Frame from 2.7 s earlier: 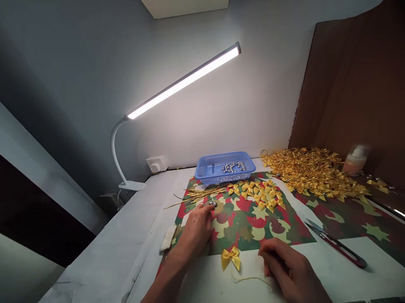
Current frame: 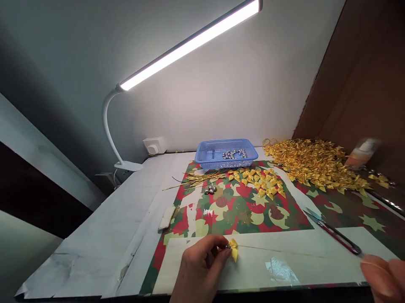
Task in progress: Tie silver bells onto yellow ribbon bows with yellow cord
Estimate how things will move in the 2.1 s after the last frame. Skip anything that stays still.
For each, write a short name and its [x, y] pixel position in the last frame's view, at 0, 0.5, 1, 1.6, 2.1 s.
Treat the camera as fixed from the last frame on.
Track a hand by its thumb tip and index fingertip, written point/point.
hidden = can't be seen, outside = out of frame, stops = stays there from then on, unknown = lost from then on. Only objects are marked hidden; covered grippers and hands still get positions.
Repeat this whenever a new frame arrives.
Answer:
yellow ribbon bow: [234, 248] [233, 242] [228, 233] [232, 245] [230, 245]
small silver bell: [227, 247] [230, 251] [230, 251] [231, 253] [233, 255]
left hand: [228, 245]/[230, 249] [222, 237]/[227, 233] [222, 233]/[225, 237] [231, 244]/[230, 241] [231, 244]/[227, 231]

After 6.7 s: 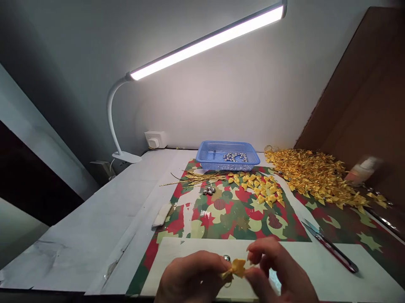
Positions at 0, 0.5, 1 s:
yellow ribbon bow: hidden [243, 286] [252, 300]
needle with thin yellow thread: hidden [230, 268] [242, 282]

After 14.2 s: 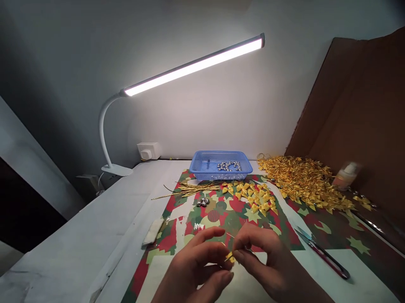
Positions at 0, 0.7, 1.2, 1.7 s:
needle with thin yellow thread: hidden [232, 236] [243, 251] hidden
gold cord loop: hidden hidden [234, 285] [222, 276]
left hand: [231, 269]/[237, 265] [230, 257]/[230, 277] unknown
right hand: [235, 252]/[237, 263] [237, 250]/[236, 263] [238, 276]/[237, 286] [237, 254]/[233, 260]

